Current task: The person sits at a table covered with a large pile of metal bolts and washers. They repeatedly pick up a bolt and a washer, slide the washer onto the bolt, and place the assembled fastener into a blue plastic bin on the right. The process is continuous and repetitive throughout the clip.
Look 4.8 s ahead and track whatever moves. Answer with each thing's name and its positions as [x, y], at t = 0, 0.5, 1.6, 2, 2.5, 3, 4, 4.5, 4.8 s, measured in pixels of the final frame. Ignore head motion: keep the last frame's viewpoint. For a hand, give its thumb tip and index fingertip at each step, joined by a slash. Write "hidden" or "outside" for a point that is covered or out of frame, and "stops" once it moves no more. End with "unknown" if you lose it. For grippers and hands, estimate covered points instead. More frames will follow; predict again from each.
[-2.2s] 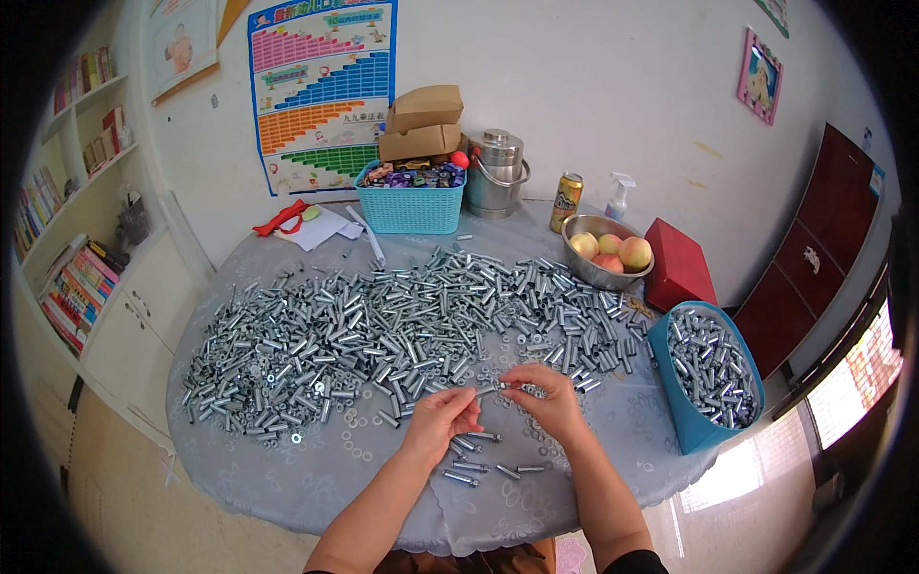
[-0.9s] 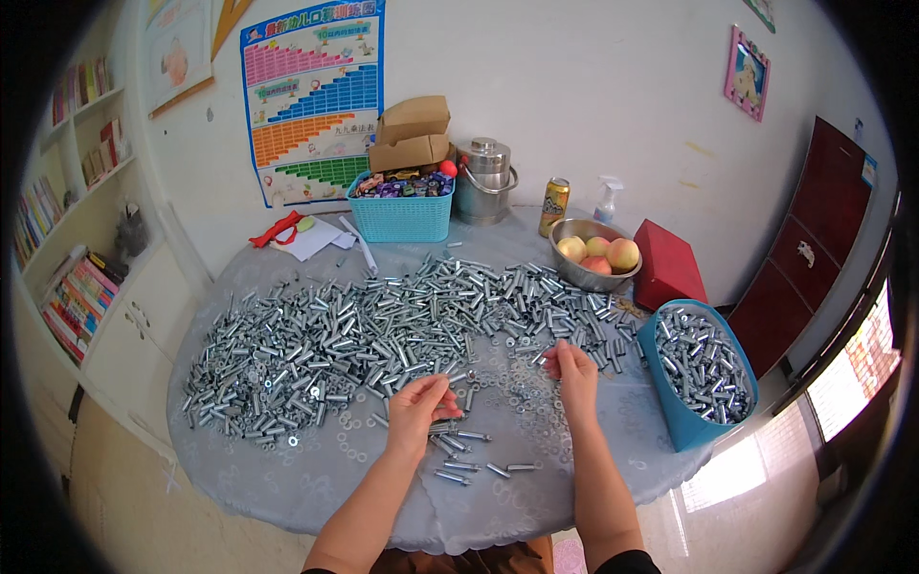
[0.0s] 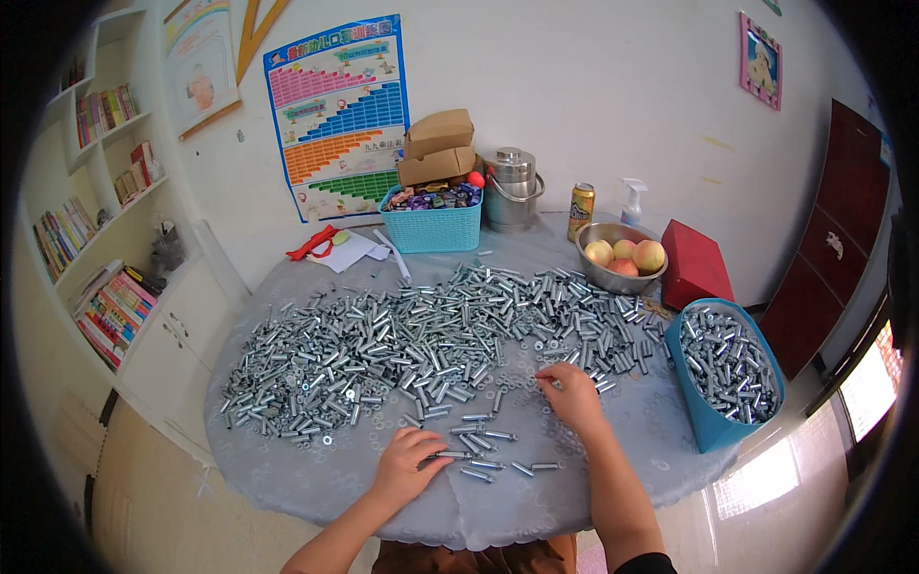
silver expansion bolt: hidden hidden [469, 383] [474, 400] [490, 409] [482, 407] [463, 402] [466, 404] [470, 407]
left hand: [448, 461]/[445, 449] [462, 409]/[458, 399] [470, 381]/[468, 384] [481, 398]/[486, 399] [484, 403]/[490, 399] [466, 397]/[477, 408] [454, 390]/[464, 401] [459, 399]/[469, 404] [462, 403]/[471, 400]
right hand: [543, 382]/[542, 377] [545, 382]/[544, 376] [596, 390]/[595, 382] [523, 402]/[525, 389] [502, 416]/[501, 402] [478, 417]/[479, 400] [571, 353]/[576, 342] [559, 386]/[559, 377] [548, 396]/[550, 386]

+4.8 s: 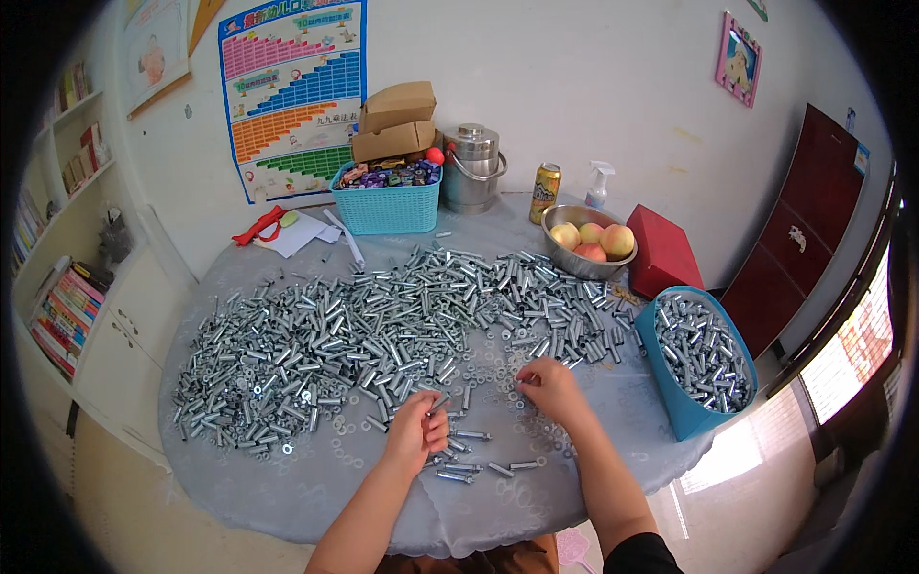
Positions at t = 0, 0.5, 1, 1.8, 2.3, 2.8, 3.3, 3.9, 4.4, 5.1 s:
silver expansion bolt: [438, 405] [443, 405] [451, 409] [460, 409] [471, 395] [448, 388] [465, 395] stops
left hand: [429, 401]/[439, 397] [433, 402]/[443, 398] [440, 404]/[451, 404] [450, 404]/[460, 411] [455, 403]/[459, 400] [437, 396]/[442, 394] [450, 403]/[453, 399] [451, 405]/[455, 402] stops
right hand: [518, 388]/[520, 378] [517, 396]/[523, 387] [499, 398]/[497, 391] [481, 405]/[475, 395] [488, 399]/[487, 387] [500, 405]/[500, 394] [498, 383]/[498, 377] [502, 379]/[499, 368] [511, 391]/[514, 379] [492, 398]/[487, 387]

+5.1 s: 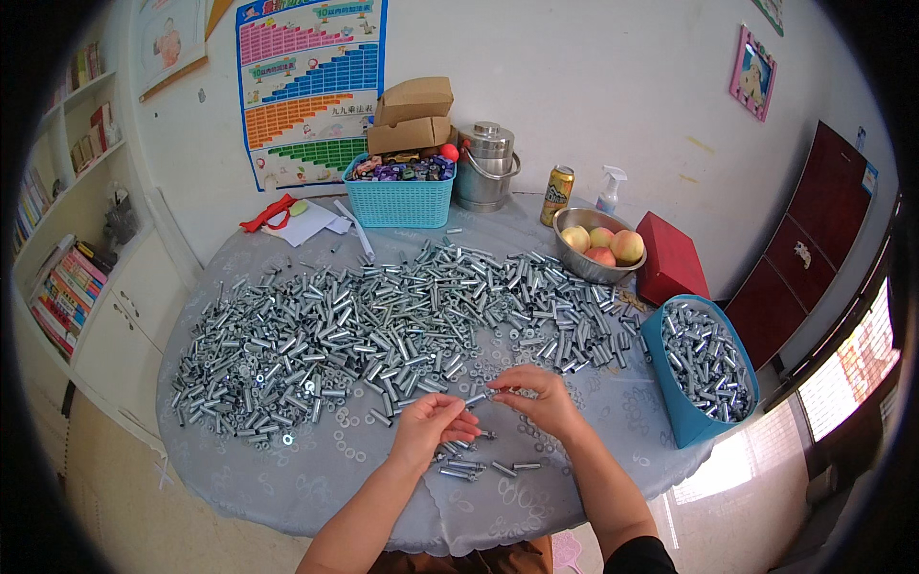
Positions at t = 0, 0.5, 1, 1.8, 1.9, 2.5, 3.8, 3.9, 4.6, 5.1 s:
silver expansion bolt: [475, 399] [464, 392] [462, 390] [394, 423] [392, 430] [386, 447] stops
silver expansion bolt: hidden hidden hidden hidden hidden hidden hidden [421, 319] [448, 384] [466, 388]
left hand: [460, 402]/[464, 404] [452, 396]/[456, 399] [446, 394]/[451, 395] [385, 431]/[384, 422] [382, 437]/[380, 428] [374, 416]/[371, 410] [412, 328]/[418, 323] [415, 323]/[418, 316] [445, 388]/[439, 379] [450, 389]/[454, 379]

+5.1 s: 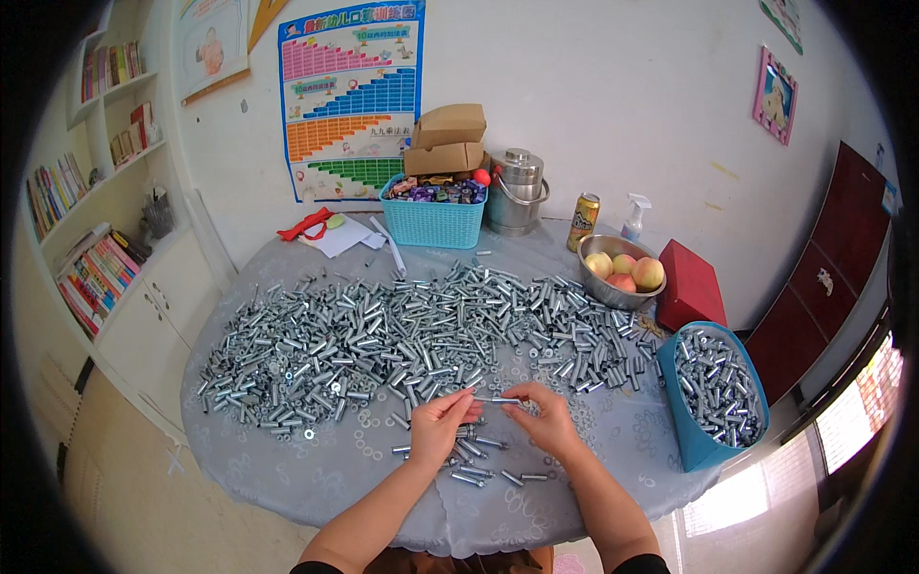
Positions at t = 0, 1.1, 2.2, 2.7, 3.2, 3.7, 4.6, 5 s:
left hand: [469, 399]/[473, 390] [473, 404]/[476, 398] [471, 405]/[476, 406] stops
right hand: [506, 410]/[507, 396] [529, 406]/[535, 398] [506, 410]/[509, 399] [516, 420]/[519, 411] [517, 407]/[519, 399] [540, 424]/[544, 411] [517, 410]/[514, 396] [516, 401]/[515, 411]

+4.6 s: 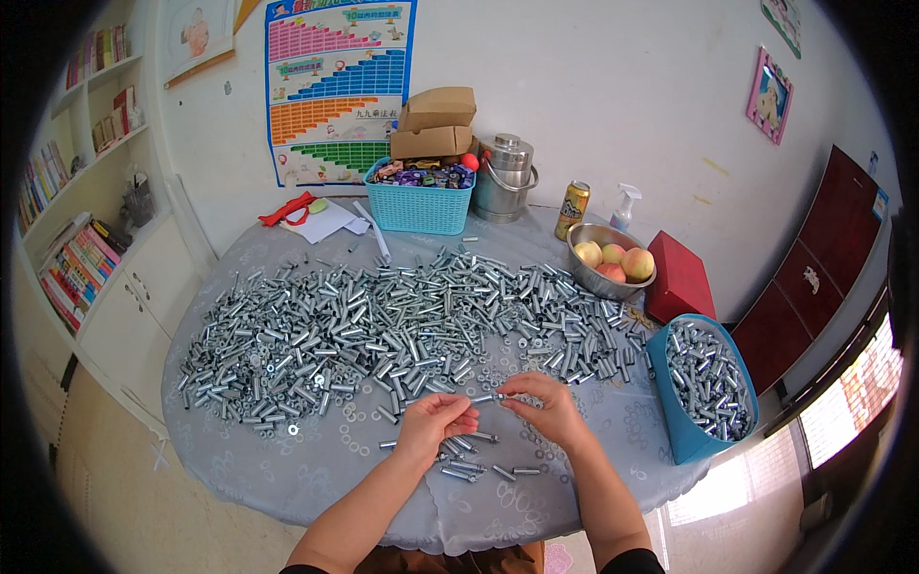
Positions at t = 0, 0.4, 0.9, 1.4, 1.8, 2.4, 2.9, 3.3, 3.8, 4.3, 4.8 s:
silver expansion bolt: [484, 399] [484, 400] [477, 394] [474, 393] [472, 392] [490, 433] [491, 429] [495, 418] stops
silver metal sleeve: [484, 399] [484, 400] [477, 394] [474, 393] [472, 392] [490, 433] [491, 429] [494, 418] stops
silver expansion bolt: hidden hidden hidden hidden hidden hidden hidden hidden hidden [478, 357] [480, 387]
silver metal sleeve: hidden hidden hidden hidden hidden hidden [569, 377] [544, 370] [537, 365] [531, 369] [517, 386]
right hand: [508, 402]/[505, 388] [506, 393]/[505, 403] [506, 402]/[495, 404] [513, 410]/[496, 395] [510, 413]/[494, 394] [572, 373]/[572, 368] [569, 381]/[569, 375] [546, 375]/[551, 367] [543, 364]/[541, 352] [526, 377]/[527, 359] [515, 395]/[515, 370]

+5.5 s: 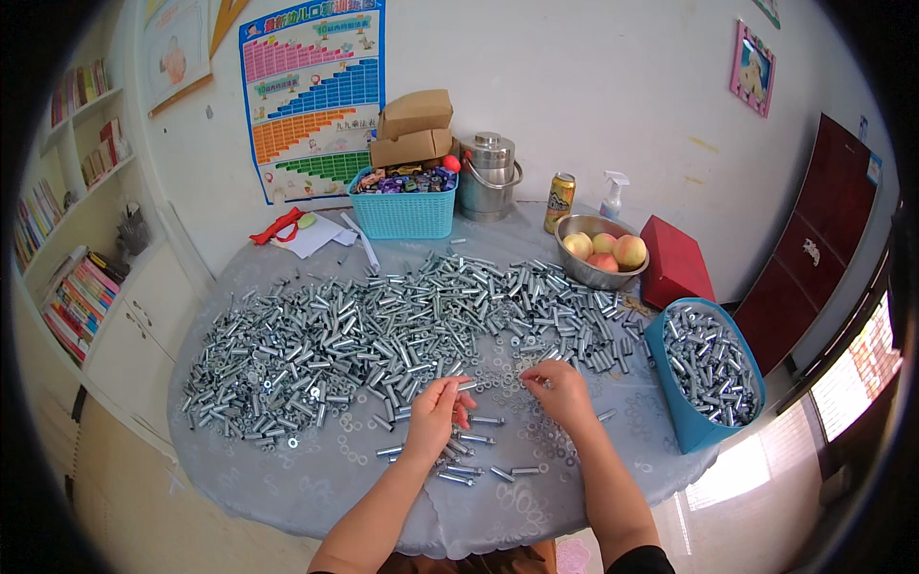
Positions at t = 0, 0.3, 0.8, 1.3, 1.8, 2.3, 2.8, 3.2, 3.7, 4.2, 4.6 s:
silver expansion bolt: [464, 386] [470, 387] [471, 389] [479, 394] stops
silver metal sleeve: [467, 386] [471, 387] [473, 389] [479, 394] stops
left hand: [452, 384]/[468, 380] [457, 386]/[473, 382] [459, 386]/[476, 385] [462, 389]/[481, 391] [473, 395]/[478, 388] [468, 393]/[474, 387] [466, 394]/[473, 390] [469, 395]/[475, 393] stops
right hand: [527, 383]/[527, 375] [513, 396]/[517, 389] [511, 395]/[518, 390] [502, 395]/[503, 386] [509, 389]/[510, 380] [507, 407]/[512, 396] [511, 402]/[513, 393] [508, 385]/[509, 382] [515, 379]/[514, 370] [514, 386]/[517, 375] [505, 393]/[500, 378]

